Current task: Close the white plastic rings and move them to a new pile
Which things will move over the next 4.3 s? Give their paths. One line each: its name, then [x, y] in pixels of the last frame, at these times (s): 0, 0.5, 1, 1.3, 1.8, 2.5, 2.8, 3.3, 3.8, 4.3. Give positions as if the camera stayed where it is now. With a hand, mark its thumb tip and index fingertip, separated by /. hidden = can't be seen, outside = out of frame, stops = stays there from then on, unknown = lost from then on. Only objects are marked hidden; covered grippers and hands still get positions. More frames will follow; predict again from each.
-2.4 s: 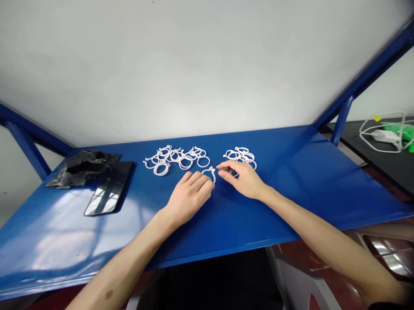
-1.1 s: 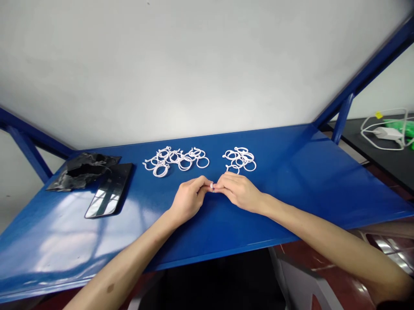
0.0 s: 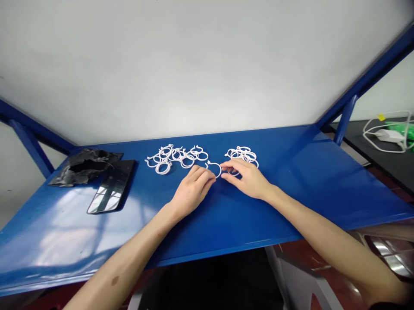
white plastic ring: [214, 170] [218, 173] [213, 181] [218, 177] [244, 158] hidden hidden hidden hidden hidden
white plastic ring: hidden hidden hidden hidden hidden [222, 164] [224, 168] [221, 175] [228, 163] [251, 153]
left hand: [214, 179]/[215, 181] [210, 175]/[208, 168] [208, 175]/[211, 180] [214, 177]/[216, 178] [198, 155]/[199, 154] [220, 174]/[224, 171] [216, 165]/[217, 162] [218, 170]/[220, 171] [216, 166]/[216, 161] [203, 162]/[205, 164]
right hand: [223, 174]/[221, 168] [223, 173]/[218, 167] [218, 182]/[209, 180] [222, 173]/[214, 172] [238, 154]/[235, 153] [228, 167]/[225, 162] [229, 170]/[225, 165] [225, 177]/[218, 173] [232, 162]/[229, 158] [248, 148]/[247, 148]

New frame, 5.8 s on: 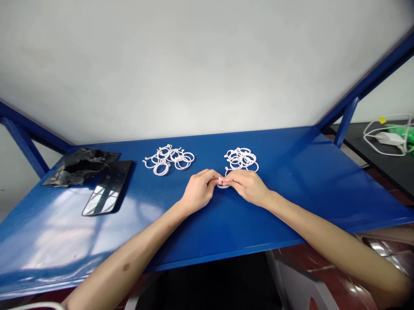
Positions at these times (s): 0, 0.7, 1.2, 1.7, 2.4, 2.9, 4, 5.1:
white plastic ring: [223, 183] [238, 163] hidden hidden hidden hidden hidden hidden
white plastic ring: [188, 157] [195, 151] [222, 171] [223, 178] [223, 181] [241, 161] hidden hidden
white plastic ring: hidden hidden hidden hidden hidden hidden [224, 175] [249, 164]
left hand: [217, 178]/[222, 182] [195, 158]/[197, 158] [212, 173]/[224, 175] [218, 173]/[221, 176] [216, 175]/[222, 178] [185, 165]/[181, 168] [220, 174]/[218, 169] [188, 165]/[181, 166]
right hand: [224, 181]/[221, 184] [233, 161]/[232, 161] [230, 169]/[227, 165] [227, 174]/[225, 176] [225, 180]/[224, 184] [238, 158]/[235, 158] [228, 172]/[229, 171] [249, 159]/[249, 160]

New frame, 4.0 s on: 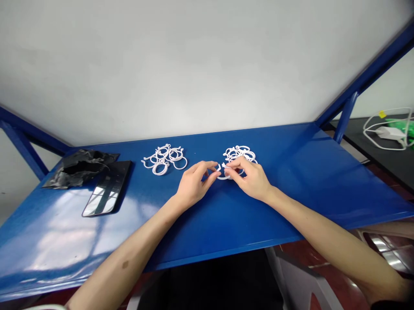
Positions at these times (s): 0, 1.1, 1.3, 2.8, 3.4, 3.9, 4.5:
white plastic ring: [223, 173] [248, 162] [247, 162] hidden hidden hidden hidden
white plastic ring: [180, 163] [180, 162] [180, 162] [221, 177] [251, 178] stops
left hand: [218, 172]/[216, 167] [186, 164]/[180, 166] [185, 165]/[182, 166] [215, 173]/[219, 178] [169, 158]/[176, 156] [173, 155]/[172, 156] [220, 176]/[224, 176]
right hand: [226, 170]/[227, 169] [248, 157]/[248, 158] [246, 158]/[246, 158] [224, 177]/[219, 179] [248, 162]/[246, 168] [245, 158]/[241, 159] [226, 166]/[223, 163]

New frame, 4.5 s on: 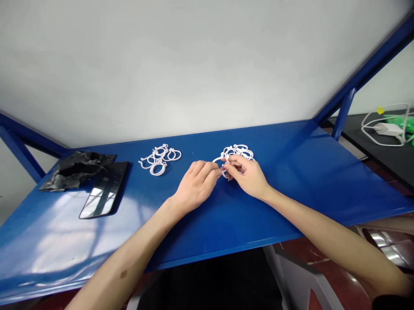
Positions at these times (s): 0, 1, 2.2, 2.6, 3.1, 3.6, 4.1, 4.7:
white plastic ring: [219, 165] [230, 165] hidden hidden hidden hidden hidden hidden
white plastic ring: [175, 155] [175, 155] [218, 166] [220, 174] [220, 177] [249, 151] hidden hidden
white plastic ring: hidden hidden [170, 156] [170, 156] [170, 156] [181, 156] [191, 155] [214, 166]
left hand: [218, 175]/[222, 175] [213, 168]/[214, 170] [216, 176]/[220, 179] [215, 170]/[216, 173] [214, 172]/[215, 177] [179, 158]/[179, 157] [192, 161]/[194, 163] [217, 175]/[218, 179]
right hand: [224, 165]/[221, 162] [228, 167]/[224, 167] [223, 170]/[222, 166] [225, 172]/[221, 168] [223, 175]/[217, 176] [252, 146]/[251, 148] [252, 146]/[251, 148] [221, 171]/[223, 173]

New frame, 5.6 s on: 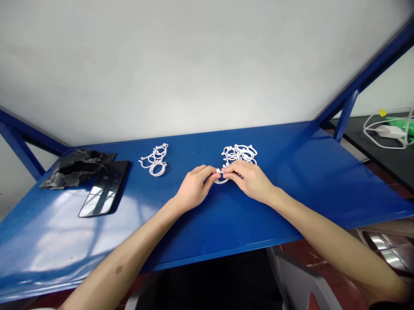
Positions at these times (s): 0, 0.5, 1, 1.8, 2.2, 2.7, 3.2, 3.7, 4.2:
white plastic ring: [221, 177] [221, 183] [263, 155] [259, 158] [259, 158] [259, 158] [259, 158] hidden hidden
white plastic ring: hidden hidden hidden [185, 153] [214, 167] [219, 172] [219, 179] [261, 161] [261, 160]
left hand: [217, 173]/[218, 177] [220, 178]/[217, 187] [174, 156]/[170, 148] [190, 153]/[187, 148] [210, 168]/[214, 158] [217, 169]/[216, 168] [215, 174]/[220, 173] [179, 157]/[181, 149] [175, 157]/[176, 157]
right hand: [225, 174]/[223, 175] [225, 179]/[219, 183] [264, 151]/[264, 153] [263, 145]/[262, 143] [221, 175]/[217, 168] [225, 172]/[218, 166] [222, 178]/[216, 179] [260, 155]/[260, 156] [259, 164]/[263, 165]

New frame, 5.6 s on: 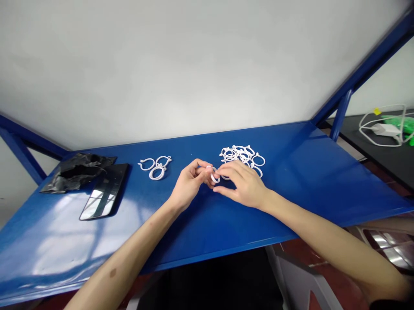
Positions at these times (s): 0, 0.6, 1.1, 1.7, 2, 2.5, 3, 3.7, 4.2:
white plastic ring: [214, 176] [215, 175] [226, 173] [259, 158] [257, 159] [257, 159] [257, 159] [257, 159] hidden
white plastic ring: [162, 161] [162, 161] [162, 161] [174, 158] [180, 156] [210, 168] [213, 172] [216, 179] [258, 158]
left hand: [215, 167]/[211, 169] [216, 169]/[212, 171] [214, 167]/[213, 168] [172, 159]/[172, 156] [177, 147]/[180, 145] [204, 161]/[208, 158] [213, 166]/[213, 168] [215, 174]/[219, 177] [169, 163]/[164, 158]
right hand: [215, 186]/[215, 177] [222, 174]/[215, 174] [229, 166]/[222, 165] [256, 152]/[254, 152] [257, 146]/[254, 145] [214, 186]/[213, 171] [221, 176]/[214, 173] [222, 181]/[216, 184] [256, 154]/[255, 156]

